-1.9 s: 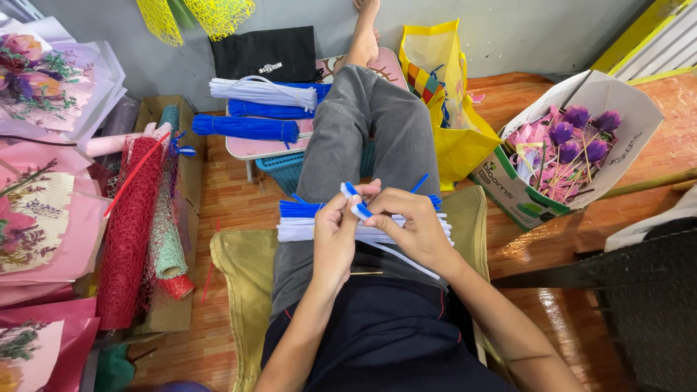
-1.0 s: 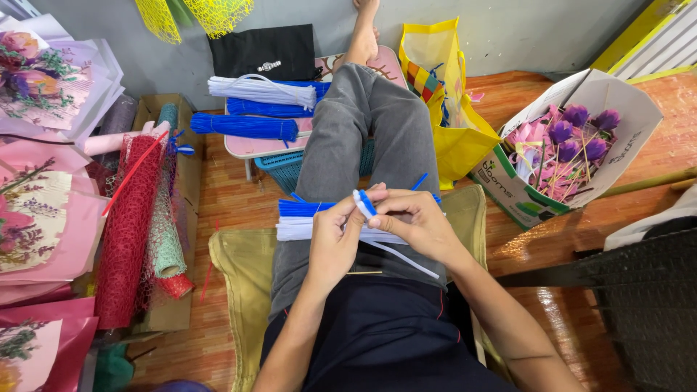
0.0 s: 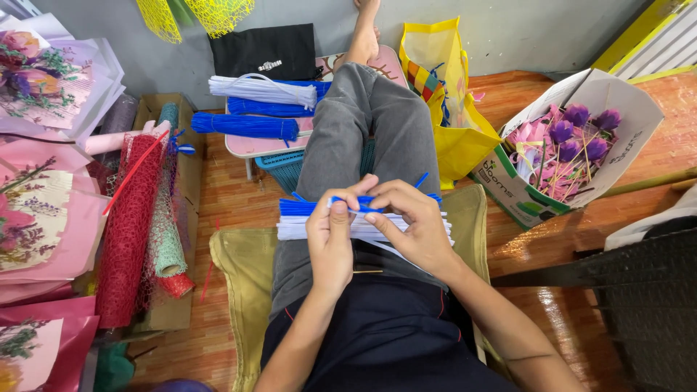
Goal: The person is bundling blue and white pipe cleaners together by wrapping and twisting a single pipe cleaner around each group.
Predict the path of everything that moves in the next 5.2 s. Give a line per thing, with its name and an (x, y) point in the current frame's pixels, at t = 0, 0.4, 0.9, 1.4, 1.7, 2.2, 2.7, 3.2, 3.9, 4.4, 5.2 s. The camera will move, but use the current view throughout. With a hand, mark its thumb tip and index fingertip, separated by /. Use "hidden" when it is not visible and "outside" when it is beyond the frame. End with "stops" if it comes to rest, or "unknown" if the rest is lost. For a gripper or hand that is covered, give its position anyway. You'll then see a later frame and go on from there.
folded blue and white pipe cleaner bunch: (358, 204) (357, 208) (362, 215) (360, 221) (360, 223) (361, 221) (357, 205) (364, 202) (366, 205) (356, 204) (348, 190)
left hand: (338, 196)/(357, 213) (325, 208)/(345, 218) (333, 216)/(353, 227) (330, 227)/(351, 237) (329, 226)/(350, 237) (328, 218)/(346, 229) (324, 207)/(343, 202) (334, 199)/(366, 183) (345, 196)/(358, 195) (369, 198)/(375, 190) (351, 184)/(362, 178)
right hand: (365, 211)/(366, 212) (368, 215)/(372, 208) (369, 211)/(365, 204) (372, 213)/(368, 214) (373, 214)/(371, 218) (385, 218)/(383, 230) (374, 204)/(370, 204) (379, 205)/(373, 193) (376, 208)/(375, 201) (377, 204)/(372, 200) (369, 190)/(368, 187)

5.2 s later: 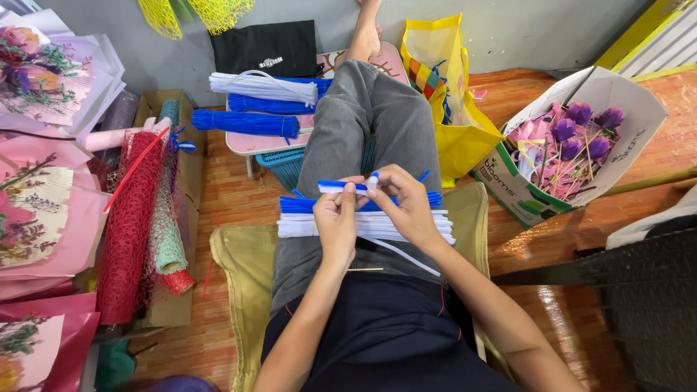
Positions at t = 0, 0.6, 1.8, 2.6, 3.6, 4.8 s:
folded blue and white pipe cleaner bunch: (348, 187) (346, 188) (345, 189) (390, 228) (377, 206) (239, 209)
single blue pipe cleaner: hidden hidden (456, 200) (445, 210) (394, 215) (293, 208)
left hand: (351, 182)/(363, 176) (344, 182)/(353, 179) (342, 184)/(350, 183) (397, 225)/(409, 219) (391, 209)/(397, 194) (198, 213)/(217, 204)
right hand: (369, 188)/(368, 185) (374, 204)/(376, 203) (436, 200)/(439, 199) (435, 217)/(425, 221) (385, 221)/(386, 223) (343, 226)/(340, 226)

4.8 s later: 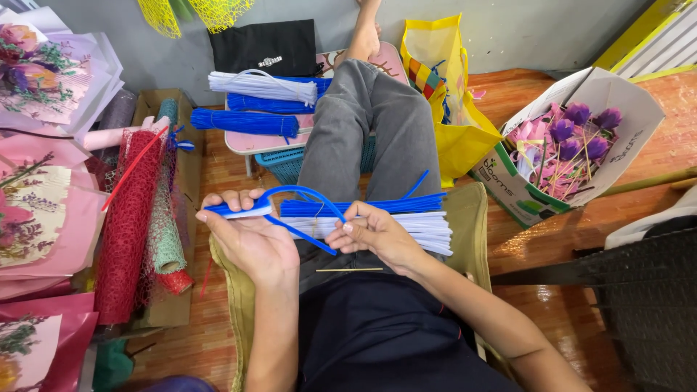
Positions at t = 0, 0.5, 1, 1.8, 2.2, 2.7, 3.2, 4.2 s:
single blue pipe cleaner: (294, 207) (290, 206) (300, 196) (316, 225) stops
left hand: (199, 211)/(218, 203) (193, 217)/(212, 205) (232, 185)/(227, 181) (223, 196)/(243, 189) (207, 210)/(225, 203) stops
right hand: (344, 225)/(341, 225) (334, 238)/(332, 237) (337, 235)/(334, 234) (369, 221)/(362, 230) (365, 217)/(365, 209) (369, 211)/(365, 211) (367, 213)/(358, 215) (370, 218)/(367, 223)

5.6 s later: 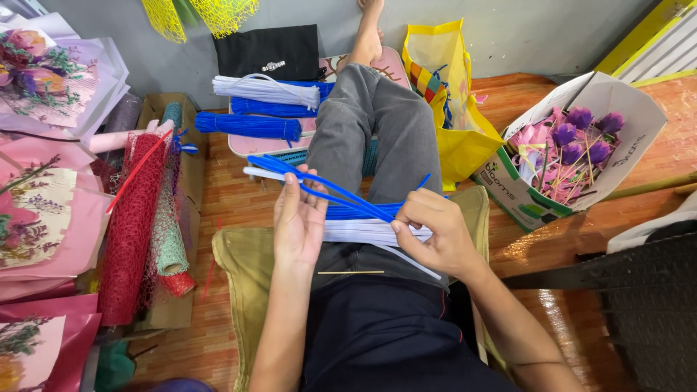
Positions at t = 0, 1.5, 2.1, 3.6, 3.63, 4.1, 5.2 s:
folded blue and white pipe cleaner bunch: (281, 171) (347, 188) (346, 199) (340, 267) (341, 274) (327, 291) (340, 202)
single blue pipe cleaner: (346, 196) (418, 252) (433, 255) (419, 224) (412, 226) (381, 239) (388, 245)
left hand: (288, 175)/(303, 167) (367, 197)/(376, 191) (369, 199)/(374, 197) (377, 267)/(375, 271) (372, 272)/(373, 277) (347, 290)/(355, 304) (370, 202)/(357, 198)
right hand: (392, 221)/(402, 235) (373, 221)/(367, 215) (398, 226)/(380, 223) (380, 248)/(384, 223) (377, 256)/(376, 232) (366, 288)/(338, 254) (385, 206)/(381, 216)

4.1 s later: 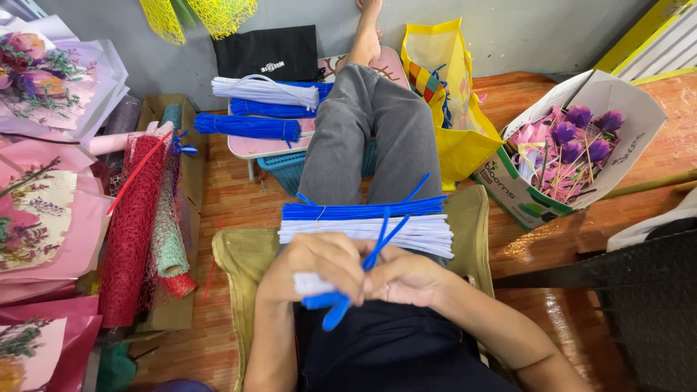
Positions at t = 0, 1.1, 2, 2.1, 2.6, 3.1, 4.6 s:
folded blue and white pipe cleaner bunch: (327, 292) (340, 203) (342, 204) (343, 204) (343, 209) (345, 211) (374, 188)
single blue pipe cleaner: (381, 240) (388, 245) (395, 242) (394, 243) (434, 227) (377, 224) (320, 207)
left hand: (347, 291)/(355, 305) (370, 202)/(357, 198) (368, 204)/(363, 199) (370, 205)/(365, 199) (381, 210)/(373, 209) (380, 219)/(376, 215) (372, 198)/(370, 194)
right hand: (366, 288)/(338, 255) (385, 207)/(381, 216) (381, 208)/(380, 211) (382, 208)/(381, 212) (381, 211)/(383, 214) (380, 220)/(375, 213) (393, 202)/(395, 195)

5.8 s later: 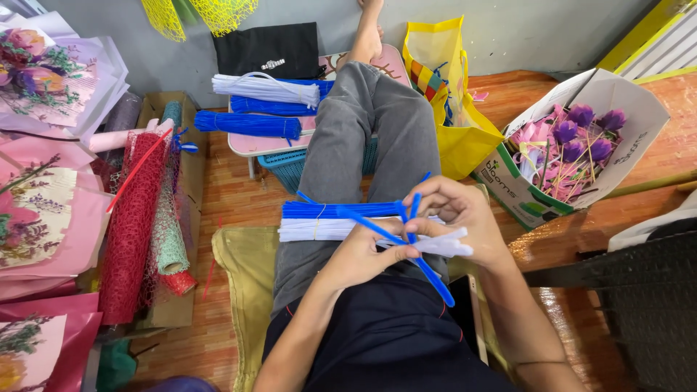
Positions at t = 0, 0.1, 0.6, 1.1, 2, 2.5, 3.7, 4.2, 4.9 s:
folded blue and white pipe cleaner bunch: (427, 240) (425, 237) (381, 187) (404, 196) (382, 199) (402, 201) (407, 203) (407, 213) (385, 187)
single blue pipe cleaner: (399, 242) (398, 242) (366, 207) (388, 234) (344, 211) (388, 218) (432, 235) (390, 224) (359, 200)
left hand: (422, 249)/(413, 247) (417, 244)/(409, 241) (381, 200)/(381, 199) (402, 214)/(396, 211) (371, 198)/(377, 196) (392, 209)/(386, 203) (405, 215)/(399, 213) (402, 218)/(390, 220) (378, 195)/(375, 195)
right hand: (404, 227)/(406, 200) (401, 223)/(403, 197) (400, 212)/(396, 206) (397, 202)/(400, 190) (399, 209)/(405, 210) (422, 194)/(423, 186) (411, 196)/(419, 200) (425, 197)/(425, 200) (366, 227)/(362, 208)

